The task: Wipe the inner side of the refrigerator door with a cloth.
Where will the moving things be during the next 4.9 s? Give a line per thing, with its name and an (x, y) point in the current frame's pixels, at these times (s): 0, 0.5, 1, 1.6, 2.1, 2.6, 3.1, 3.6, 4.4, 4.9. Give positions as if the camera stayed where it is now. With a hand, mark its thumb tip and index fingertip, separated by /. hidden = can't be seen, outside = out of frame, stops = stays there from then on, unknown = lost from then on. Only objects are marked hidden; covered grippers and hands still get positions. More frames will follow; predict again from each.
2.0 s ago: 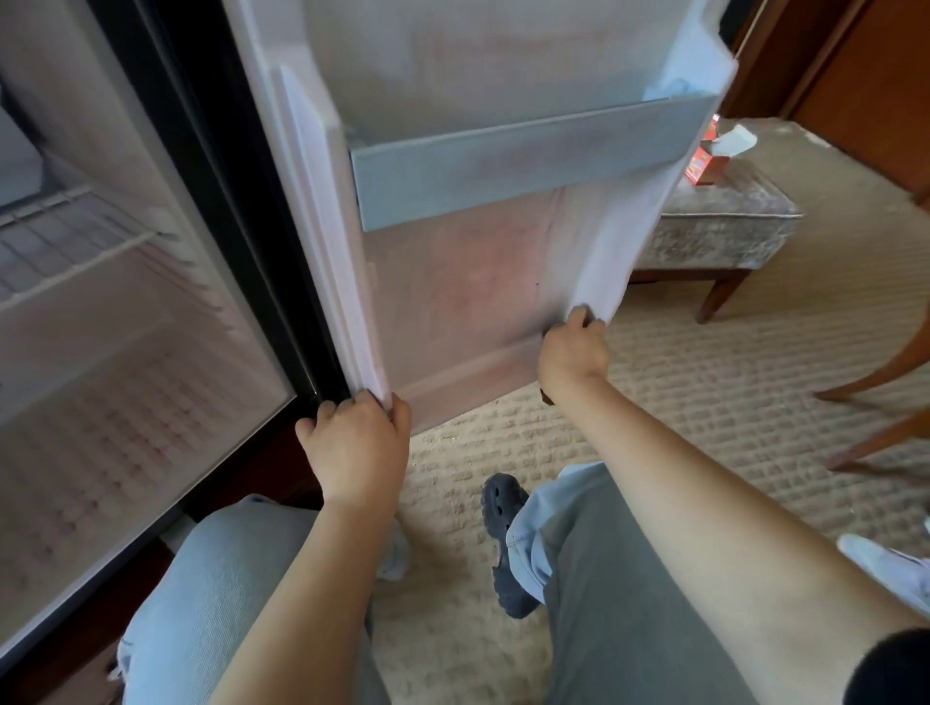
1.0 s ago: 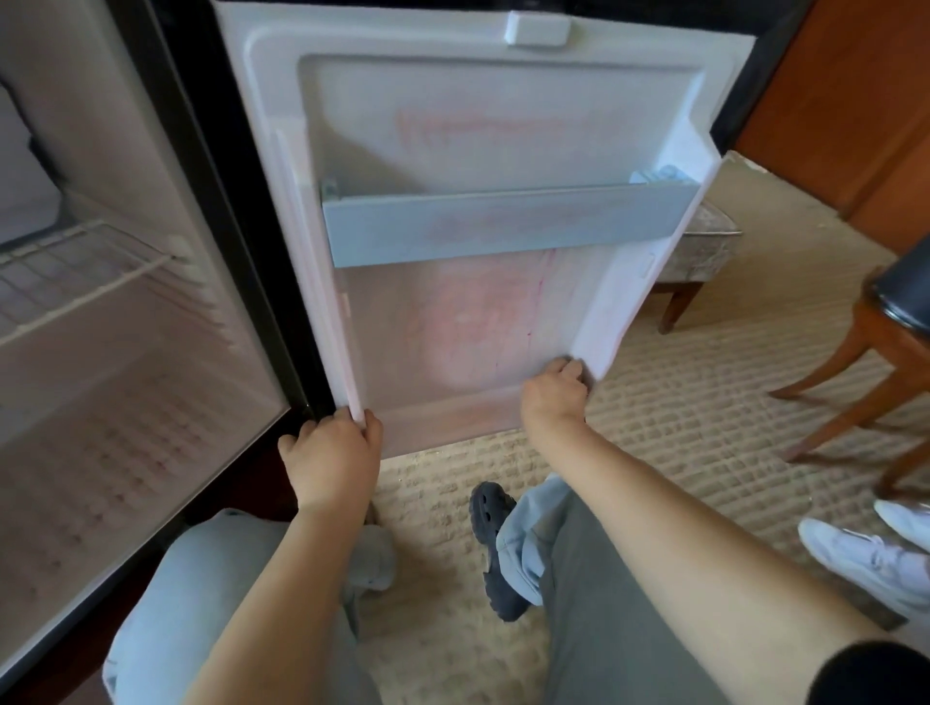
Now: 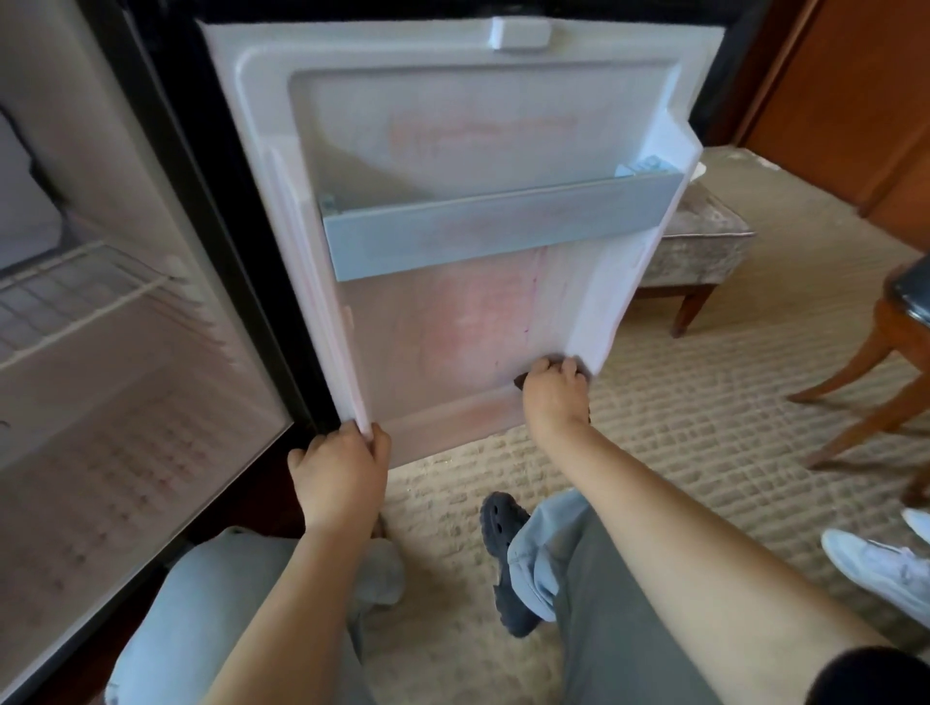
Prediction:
brown cleaning cloth: (541, 372) (481, 454) (506, 411) (413, 450) (381, 457) (332, 455) (309, 382) (359, 492) (374, 527) (320, 329)
mini fridge door with white liner and blue shelf: (494, 250) (491, 264) (501, 257) (507, 256) (513, 268) (506, 296) (511, 297) (504, 287) (516, 292) (536, 295)
left hand: (373, 432)/(361, 471) (363, 442)/(353, 473) (366, 432)/(356, 463) (354, 457)/(349, 457) (328, 449)/(339, 427) (290, 457)/(320, 425) (293, 446)/(310, 418) (302, 485)/(328, 440) (341, 515)/(336, 546) (327, 403)/(312, 357)
right hand: (544, 386)/(555, 358) (508, 458)/(493, 426) (489, 439)/(477, 407) (427, 438)/(406, 413) (382, 464)/(376, 439) (340, 462)/(334, 442) (311, 363)/(306, 335) (371, 493)/(350, 469) (366, 526)/(351, 505) (313, 304)/(317, 248)

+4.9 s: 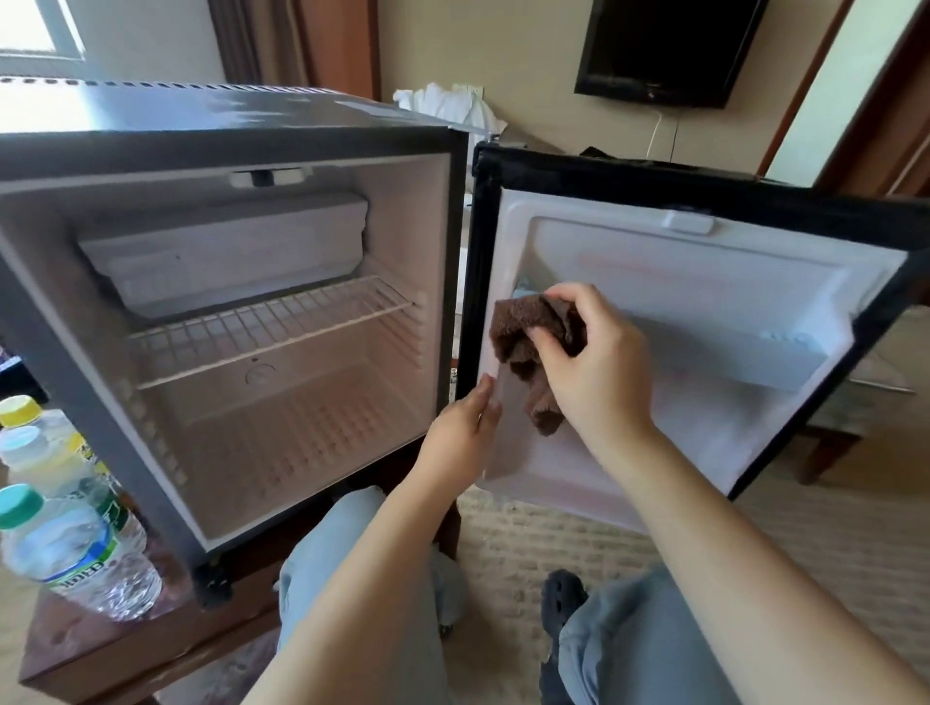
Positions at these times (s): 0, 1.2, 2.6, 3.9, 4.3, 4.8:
brown cleaning cloth: (532, 342) (542, 317) (529, 481) (530, 460) (572, 359) (575, 400)
mini fridge door with white liner and blue shelf: (661, 363) (607, 306) (625, 309) (649, 359) stops
left hand: (499, 399)/(492, 370) (434, 456)/(447, 444) (505, 441)/(502, 413) (494, 444)/(469, 448) (488, 443)/(475, 449) (489, 441)/(476, 455)
right hand: (533, 328)/(545, 299) (558, 307)/(559, 290) (523, 461)/(519, 438) (526, 461)/(512, 443) (609, 355)/(593, 339) (605, 404)/(590, 385)

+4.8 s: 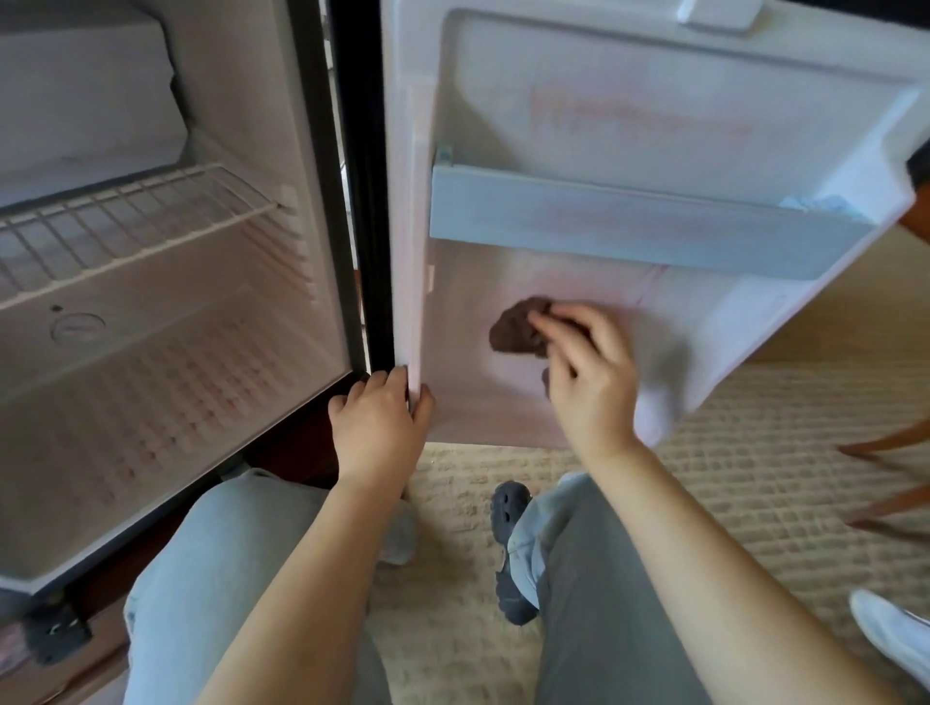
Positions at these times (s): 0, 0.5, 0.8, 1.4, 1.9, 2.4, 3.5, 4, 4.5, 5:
brown cleaning cloth: (525, 330) (521, 403) (610, 285) (656, 274) (610, 381) (663, 275) (598, 398) (601, 286) (471, 363) (621, 370)
mini fridge door with white liner and blue shelf: (618, 262) (611, 261) (609, 258) (609, 244) (608, 241) (605, 238) (605, 239) (611, 249) (605, 232) (603, 223)
left hand: (417, 389)/(403, 408) (416, 391)/(402, 412) (416, 392)/(403, 413) (421, 388)/(412, 409) (424, 390)/(414, 409) (428, 388)/(416, 412) (427, 389)/(417, 412) (422, 390)/(409, 416) (430, 388)/(418, 403) (435, 383)/(417, 404)
right hand: (563, 332)/(544, 308) (548, 406)/(530, 385) (659, 300)/(644, 281) (703, 280)/(692, 249) (604, 424)/(620, 389) (682, 273)/(708, 251) (606, 398)/(618, 386) (621, 285)/(634, 252) (481, 370)/(452, 357) (588, 398)/(590, 409)

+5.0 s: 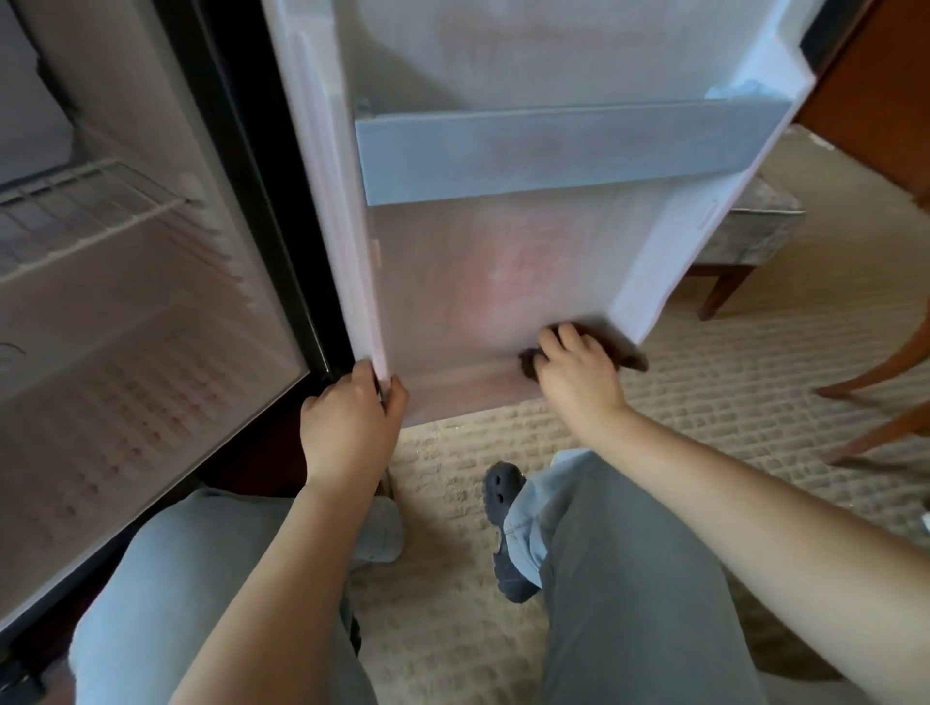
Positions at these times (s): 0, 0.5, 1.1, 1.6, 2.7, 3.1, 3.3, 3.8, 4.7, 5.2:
brown cleaning cloth: (589, 342) (573, 332) (431, 460) (458, 542) (424, 513) (503, 396) (492, 394) (464, 480) (553, 359) (574, 370)
mini fridge door with white liner and blue shelf: (545, 186) (530, 171) (540, 174) (557, 200) (557, 200) (550, 198) (549, 186) (558, 205) (546, 184) (547, 184)
left hand: (390, 378)/(374, 402) (397, 377)/(381, 395) (401, 374)/(377, 390) (314, 464)/(314, 464) (402, 493)/(405, 483) (384, 403)/(358, 392) (386, 397)/(367, 380) (375, 413)/(359, 421) (444, 443)/(455, 387) (445, 447)/(452, 403)
right hand: (557, 374)/(561, 385) (557, 350)/(551, 330) (451, 485)/(435, 471) (469, 468)/(456, 456) (457, 468)/(449, 455) (441, 419)/(433, 388) (412, 399)/(403, 381) (498, 425)/(483, 416) (562, 390)/(560, 363) (607, 387)/(596, 367)

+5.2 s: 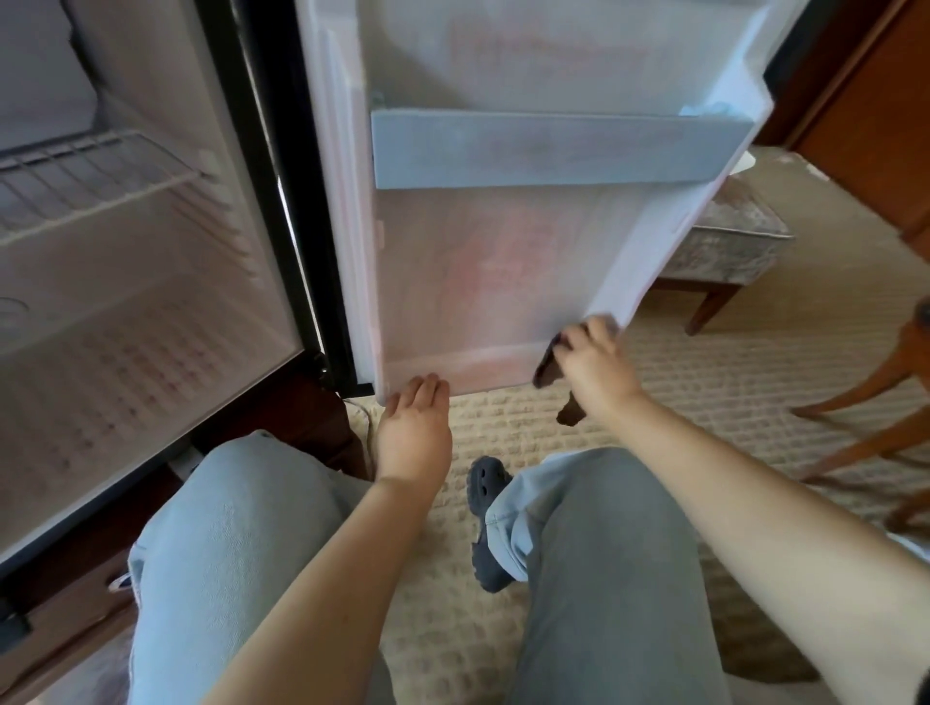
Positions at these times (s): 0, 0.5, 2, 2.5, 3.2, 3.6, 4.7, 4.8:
brown cleaning cloth: (557, 366) (551, 349) (556, 364) (538, 352) (445, 328) (465, 374) (384, 429) (375, 425)
mini fridge door with white liner and blue shelf: (541, 186) (537, 183) (536, 182) (537, 179) (492, 134) (545, 193) (551, 221) (553, 224)
left hand: (429, 429)/(439, 388) (423, 444)/(436, 401) (414, 443)/(429, 396) (420, 424)/(429, 381) (368, 406)/(367, 384) (387, 376)/(363, 357) (364, 358)/(343, 379) (363, 358)/(344, 376)
right hand: (587, 384)/(577, 365) (587, 379)/(573, 347) (592, 399)/(574, 361) (565, 374)/(548, 341) (434, 338)/(413, 323) (480, 364)/(458, 346) (395, 422)/(385, 413) (375, 440)/(372, 434)

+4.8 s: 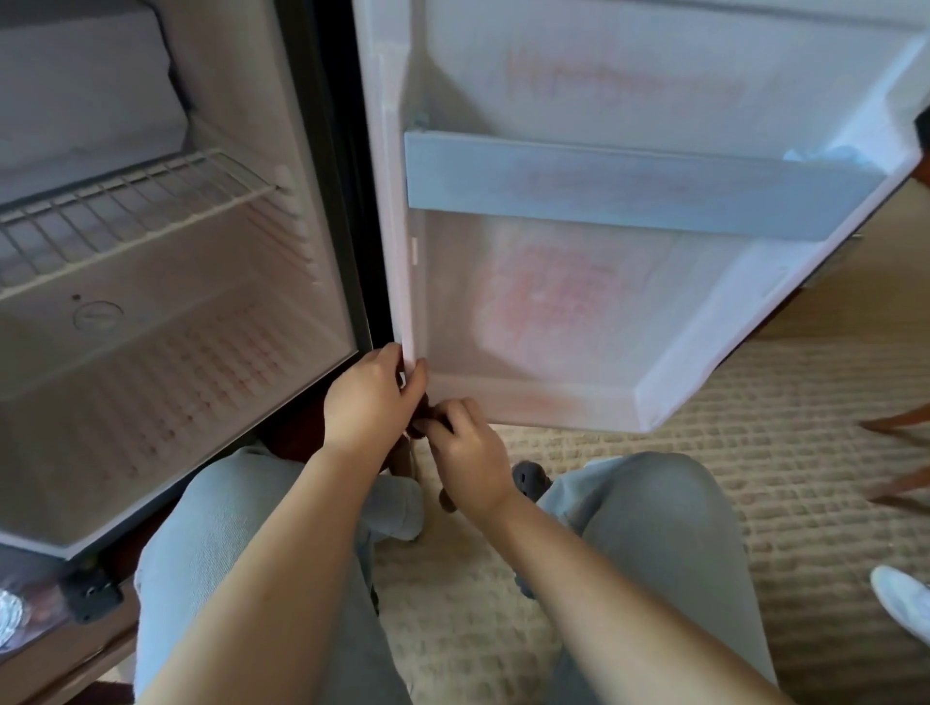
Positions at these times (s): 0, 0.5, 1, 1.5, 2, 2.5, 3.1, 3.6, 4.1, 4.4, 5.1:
brown cleaning cloth: (427, 423) (478, 424) (593, 401) (508, 387) (502, 362) (652, 157) (619, 358) (536, 388) (474, 394) (490, 400) (418, 409)
mini fridge door with white liner and blue shelf: (610, 225) (607, 219) (605, 220) (606, 213) (608, 230) (623, 229) (643, 242) (646, 235) (640, 245) (641, 250) (637, 256)
left hand: (417, 358)/(400, 375) (418, 358)/(404, 378) (418, 356)/(405, 379) (423, 355)/(409, 377) (429, 323)/(406, 378) (505, 160)/(522, 128) (476, 181)/(512, 138) (475, 168)/(516, 126) (448, 196)/(507, 138) (441, 200)/(500, 145) (421, 199)/(497, 147)
right hand: (428, 438)/(424, 433) (467, 422)/(457, 411) (619, 390)/(611, 373) (511, 409)/(502, 376) (534, 368)/(499, 324) (740, 209)/(708, 134) (653, 359)/(632, 323) (579, 370)/(551, 352) (501, 428)/(495, 396) (522, 386)/(507, 371) (462, 453)/(445, 409)

